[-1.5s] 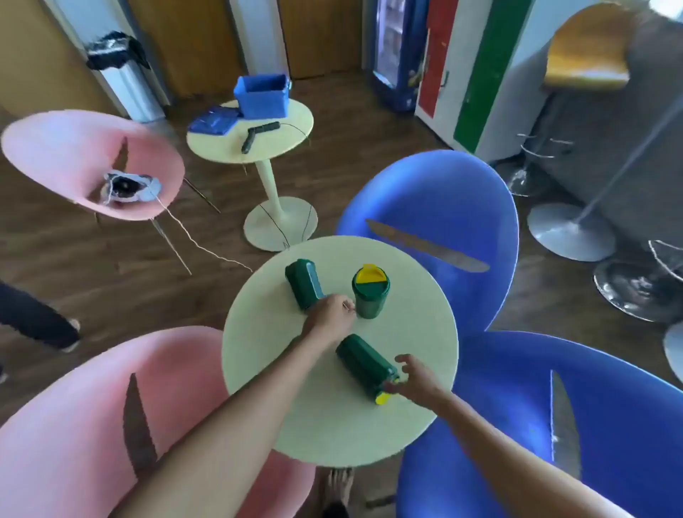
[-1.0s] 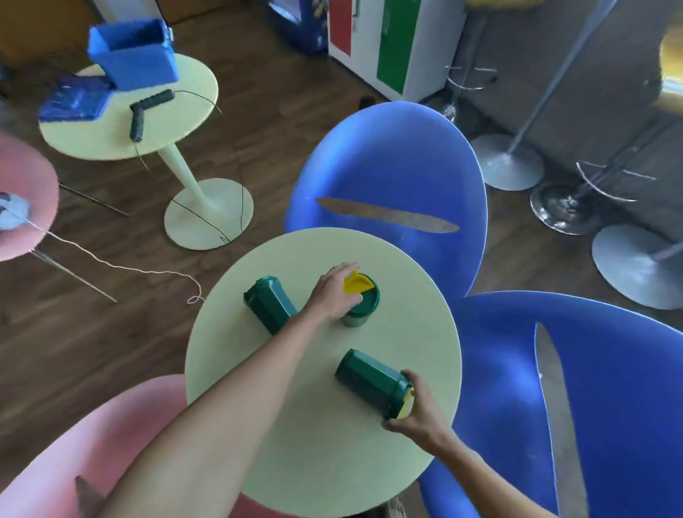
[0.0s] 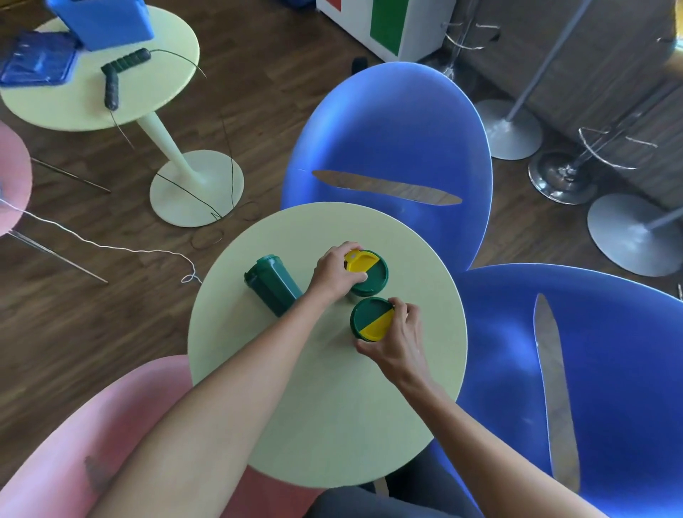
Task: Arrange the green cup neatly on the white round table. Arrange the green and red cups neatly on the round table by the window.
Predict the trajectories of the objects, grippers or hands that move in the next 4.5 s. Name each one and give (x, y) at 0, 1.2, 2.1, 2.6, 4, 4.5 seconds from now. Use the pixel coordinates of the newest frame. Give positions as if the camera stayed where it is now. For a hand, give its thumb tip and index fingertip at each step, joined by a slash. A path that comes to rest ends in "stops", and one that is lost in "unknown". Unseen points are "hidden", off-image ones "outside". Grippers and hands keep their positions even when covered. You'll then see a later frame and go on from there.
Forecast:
green cup with yellow lid flap: (372, 320) (373, 324) (373, 325) (374, 325) (536, 434) hidden
green cup with yellow lid flap: (274, 284) (307, 310) (324, 326) (329, 310) (504, 431) hidden
left hand: (364, 276)/(359, 249) (332, 324)/(302, 309) (325, 322)/(309, 303) (329, 305)/(314, 285) outside outside
right hand: (354, 341)/(388, 300) (353, 345)/(387, 302) (353, 344)/(386, 301) (355, 345)/(387, 303) outside outside

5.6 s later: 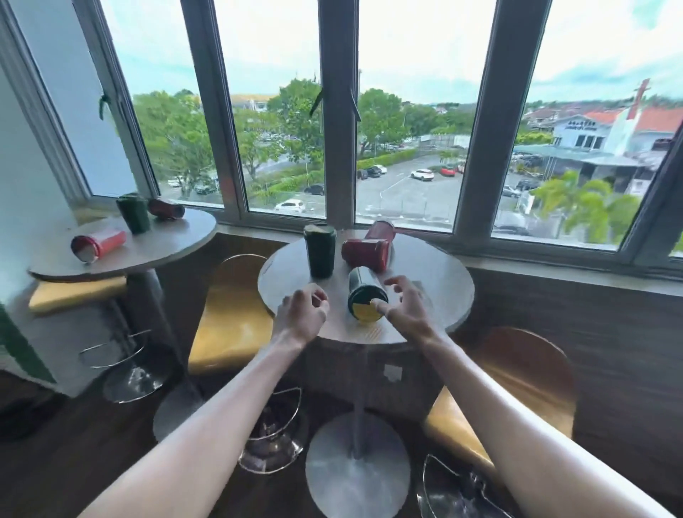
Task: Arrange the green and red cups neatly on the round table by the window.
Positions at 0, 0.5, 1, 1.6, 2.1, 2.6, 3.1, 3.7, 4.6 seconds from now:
green cup with yellow lid flap: (366, 294) (360, 283) (359, 289) (357, 262) (360, 263) stops
red cup with white lid flap: (365, 253) (365, 253) (365, 253) (365, 253) (365, 253) (365, 253) (365, 253) (360, 242) (334, 233)
left hand: (324, 301)/(327, 301) (320, 264)/(293, 245) (326, 267)/(313, 253) (334, 276)/(315, 264) (330, 282)/(318, 263) (332, 281)/(320, 264) (301, 235)/(315, 239) (313, 237)/(319, 240) (311, 236)/(318, 243)
right hand: (374, 304)/(385, 284) (341, 285)/(370, 266) (337, 306)/(370, 280) (335, 244)/(374, 235) (342, 270)/(382, 247) (342, 283)/(371, 266) (387, 249)/(395, 255) (367, 246)/(380, 230) (332, 230)/(328, 222)

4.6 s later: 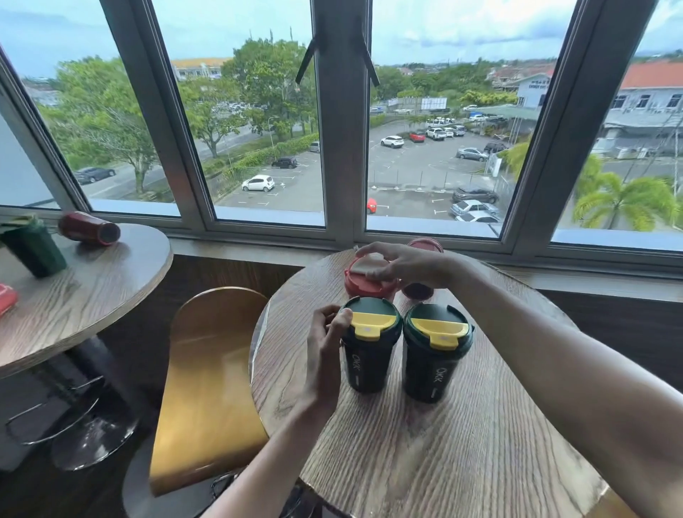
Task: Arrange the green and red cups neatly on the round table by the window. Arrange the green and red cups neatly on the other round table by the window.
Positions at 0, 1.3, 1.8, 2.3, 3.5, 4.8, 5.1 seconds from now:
red cup with white lid flap: (422, 269) (419, 268) (420, 271) (426, 277) (415, 285) hidden hidden
left hand: (349, 316)/(351, 310) (375, 281)/(373, 273) (373, 282)/(379, 267) (372, 282)/(377, 264) (277, 248)/(280, 245) outside outside
right hand: (368, 278)/(356, 260) (407, 243)/(428, 245) (413, 268)/(427, 250) (429, 268)/(434, 248) (349, 211)/(347, 206) outside outside

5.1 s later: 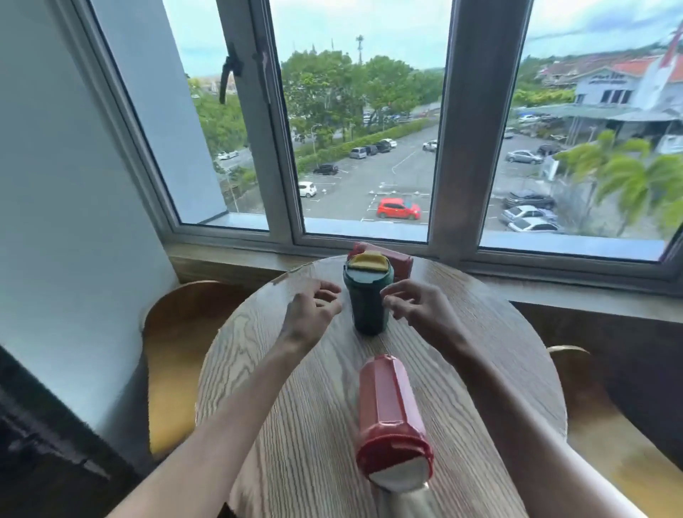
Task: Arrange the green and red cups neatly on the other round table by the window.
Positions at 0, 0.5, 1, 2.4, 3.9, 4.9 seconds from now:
red cup with white lid flap: (392, 420) (392, 420) (392, 416) (392, 327) stops
red cup with white lid flap: (388, 260) (388, 260) (388, 260) (388, 260) (354, 252) (320, 298)
left hand: (342, 300)/(339, 291) (375, 315)/(355, 275) (373, 312)/(357, 278) (369, 318)/(358, 282) (345, 239)/(334, 242) (334, 307)/(314, 270)
right hand: (386, 300)/(381, 296) (371, 381)/(379, 372) (372, 485)/(371, 394) (386, 292)/(396, 302) (374, 268)/(374, 257) (376, 271)/(374, 263)

